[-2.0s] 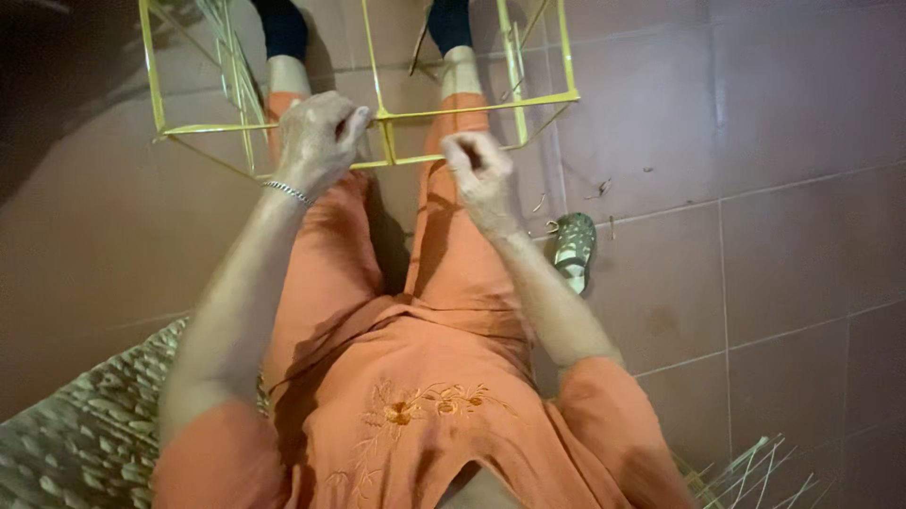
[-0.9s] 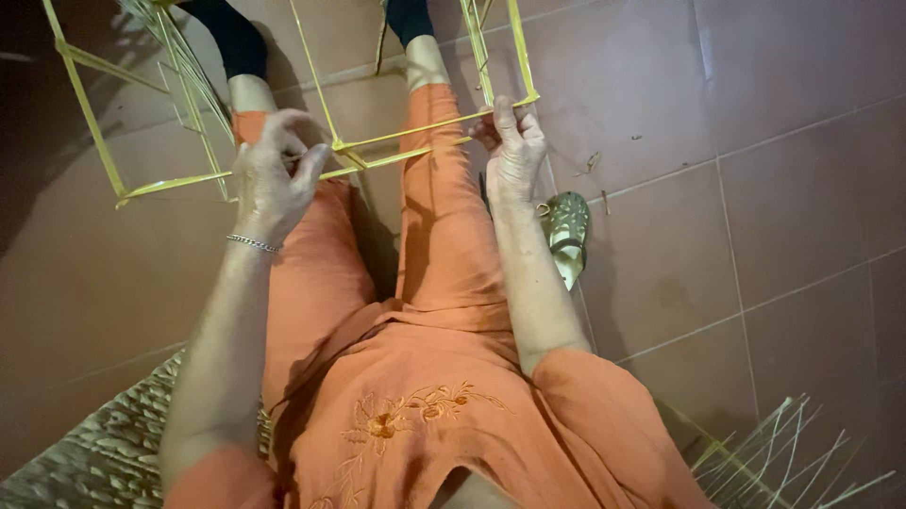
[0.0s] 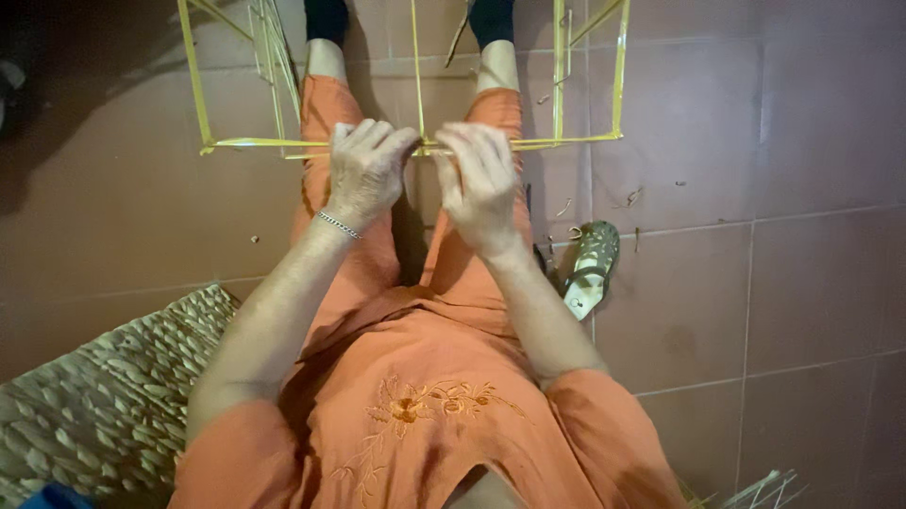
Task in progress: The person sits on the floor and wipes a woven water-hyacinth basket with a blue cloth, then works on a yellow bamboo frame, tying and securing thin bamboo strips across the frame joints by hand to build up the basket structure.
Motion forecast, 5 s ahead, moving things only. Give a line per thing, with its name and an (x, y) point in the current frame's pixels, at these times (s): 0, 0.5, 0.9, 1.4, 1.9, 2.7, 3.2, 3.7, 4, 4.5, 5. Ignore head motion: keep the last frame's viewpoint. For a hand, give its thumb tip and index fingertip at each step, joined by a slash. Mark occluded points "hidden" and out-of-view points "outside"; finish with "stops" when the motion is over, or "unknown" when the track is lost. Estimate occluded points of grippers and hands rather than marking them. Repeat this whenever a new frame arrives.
large yellow rectangular basket frame: (416, 54) (416, 43) (423, 32) (425, 25) outside outside outside outside outside outside outside
left hand: (408, 146)/(412, 140) (402, 154)/(383, 154) (300, 143)/(297, 135) (304, 160)/(305, 160) (395, 160)/(387, 164) (220, 92)/(224, 94) (180, 69)/(215, 65) (206, 60)/(203, 64) (215, 47)/(194, 46) (180, 33)/(209, 46) (173, 19)/(175, 35)
right hand: (441, 159)/(445, 145) (421, 146)/(431, 148) (422, 138)/(434, 137) (426, 141)/(442, 128) (424, 147)/(441, 133) (416, 149)/(434, 133) (419, 153)/(434, 138) (420, 161)/(435, 144) (417, 152)/(432, 136) (424, 166)/(438, 150) (416, 175)/(432, 160)

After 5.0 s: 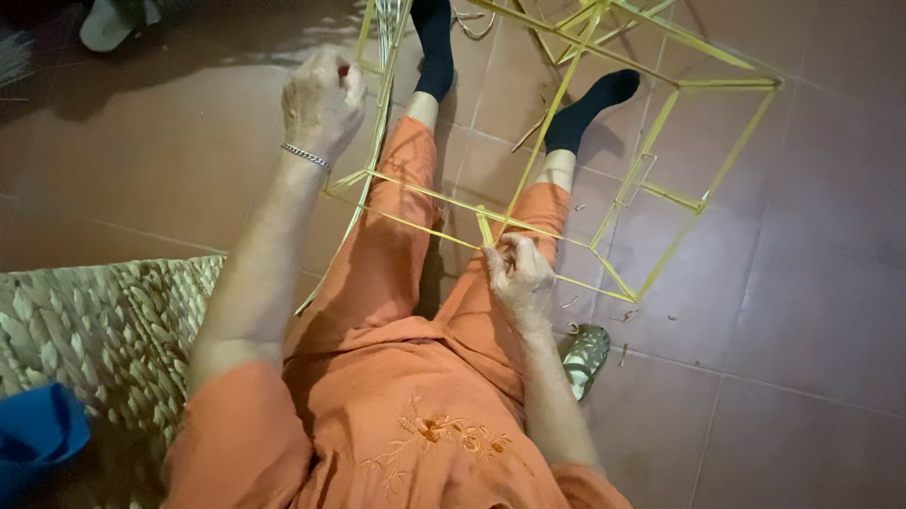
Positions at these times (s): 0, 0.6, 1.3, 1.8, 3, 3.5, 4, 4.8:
large yellow rectangular basket frame: (545, 120) (545, 123) (546, 117) (546, 117) (537, 146) (541, 149) (533, 161) (543, 187)
left hand: (353, 62)/(345, 72) (357, 61)/(348, 62) (346, 15)/(355, 24) (361, 3)/(359, 1) unknown
right hand: (486, 248)/(504, 241) (482, 256)/(500, 247) (480, 253)/(494, 255) (478, 255)/(493, 256) (474, 274)/(490, 282) (475, 277)/(486, 278) (567, 236)/(574, 226) (584, 236)/(597, 224)

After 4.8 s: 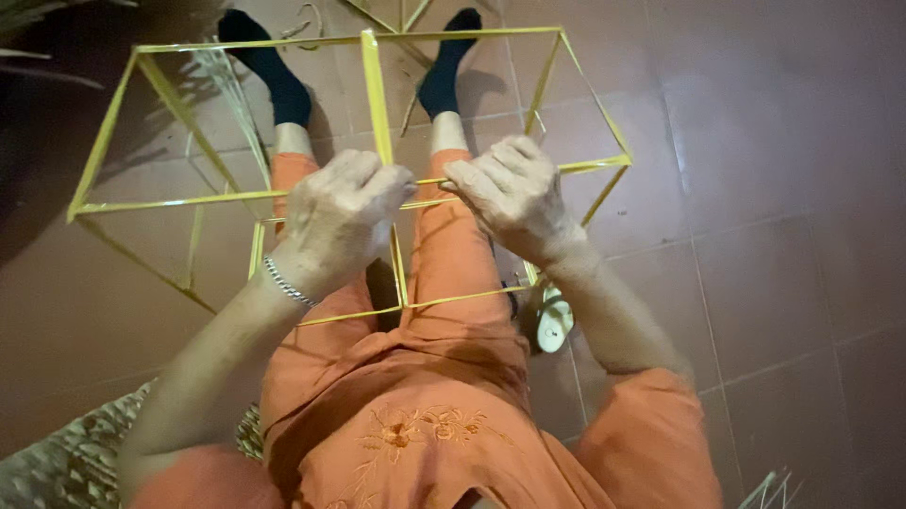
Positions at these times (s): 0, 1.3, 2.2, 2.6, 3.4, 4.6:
large yellow rectangular basket frame: (385, 158) (369, 181) (371, 182) (360, 184) (366, 189) (365, 193)
left hand: (406, 193)/(402, 189) (382, 206)/(369, 207) (387, 206)/(376, 204) (388, 200)/(369, 206) (393, 203)/(375, 210) (392, 206)/(372, 217)
right hand: (448, 184)/(451, 168) (578, 193)/(575, 201) (546, 259)/(536, 251) (544, 182)/(529, 184) (543, 223)/(535, 213) (556, 194)/(538, 212)

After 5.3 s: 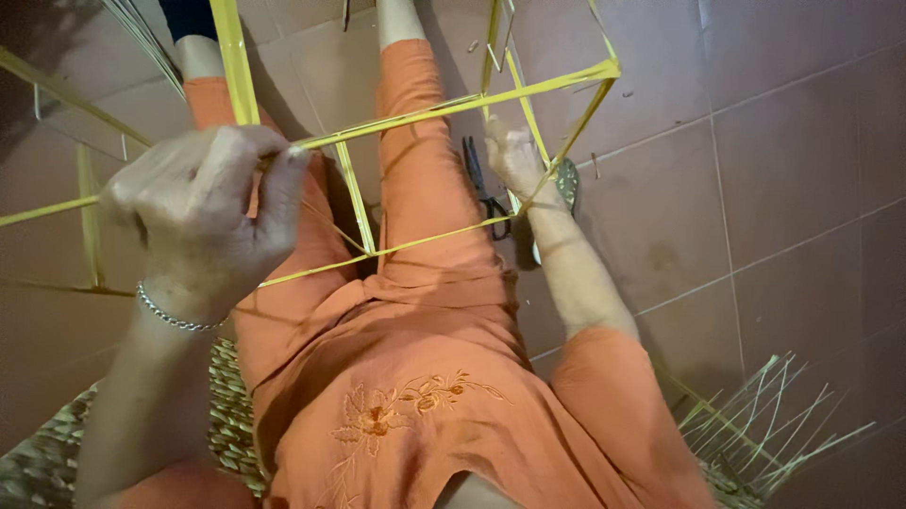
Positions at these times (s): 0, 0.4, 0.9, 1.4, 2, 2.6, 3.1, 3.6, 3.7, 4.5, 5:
large yellow rectangular basket frame: (290, 120) (295, 120) (277, 95) (270, 80) (262, 10) (302, 55) (307, 54) (311, 67) stops
left hand: (304, 140)/(270, 159) (312, 140)/(281, 154) (302, 134)/(296, 128) (286, 148)/(299, 142) (310, 154)/(324, 133) (325, 147)/(307, 148) (310, 83)/(263, 17) outside outside outside outside
right hand: (484, 136)/(484, 125) (485, 135)/(483, 121) (648, 87)/(665, 59) outside (609, 11)/(562, 36) (581, 78)/(551, 95) (572, 86)/(544, 94) (574, 93)/(549, 103) (577, 94)/(550, 103) (573, 101)/(545, 111) (571, 102)/(545, 109)

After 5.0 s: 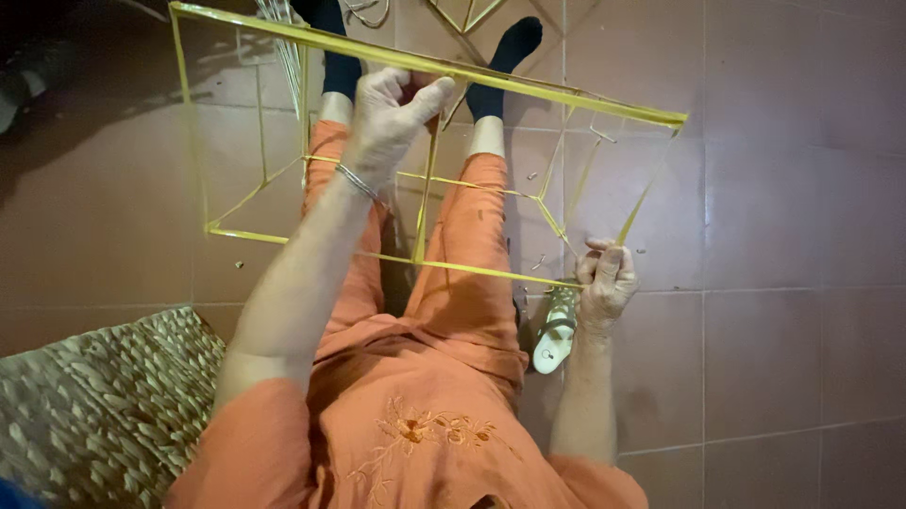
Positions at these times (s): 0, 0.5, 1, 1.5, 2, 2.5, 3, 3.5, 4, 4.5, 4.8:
large yellow rectangular basket frame: (430, 158) (430, 160) (434, 162) (432, 158) (435, 157) (447, 151) (452, 143) (448, 142) (463, 151) (439, 166) (425, 165)
left hand: (445, 84)/(446, 86) (429, 164)/(438, 166) (432, 206)/(430, 177) (428, 252)/(411, 247) (431, 239)/(419, 235) (444, 239)/(423, 250) (200, 146)/(204, 132) (238, 146)/(246, 139) (220, 128)/(176, 84) (363, 117)/(353, 109) (362, 191)/(342, 198)
right hand: (615, 248)/(591, 247) (616, 250)/(593, 250) (627, 245)/(601, 247) (623, 245)/(598, 247) (625, 239)/(600, 241) (630, 233)/(603, 235) (636, 219)/(611, 224) (651, 217)/(626, 221) (655, 236)/(627, 240) (626, 263)/(603, 263) (588, 273)/(583, 270)

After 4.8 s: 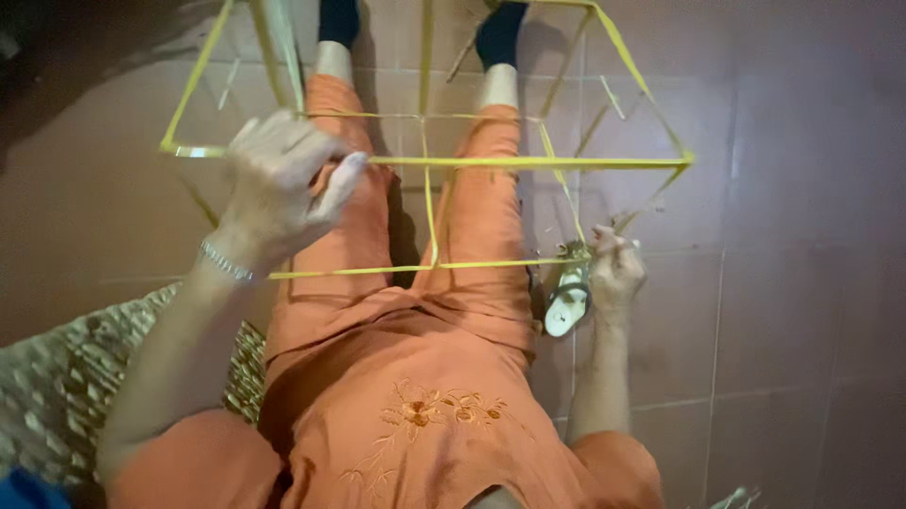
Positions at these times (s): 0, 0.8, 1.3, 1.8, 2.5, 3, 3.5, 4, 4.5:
large yellow rectangular basket frame: (428, 124) (438, 151) (442, 151) (450, 160) (437, 147) (417, 140) (406, 150) (422, 167) (390, 205)
left hand: (358, 160)/(336, 169) (452, 233)/(457, 225) (460, 234)/(450, 231) (457, 232)/(443, 228) (458, 225)/(444, 224) (453, 219)/(441, 217) (439, 226)/(438, 222) (467, 334)/(470, 331) (415, 327)/(409, 324)
right hand: (603, 237)/(598, 232) (498, 227)/(500, 214) (613, 211)/(626, 206) (585, 232)/(568, 222) (581, 221)/(559, 216) (500, 217)/(487, 211) (593, 214)/(589, 210) (608, 289)/(604, 288) (506, 321)/(486, 311)

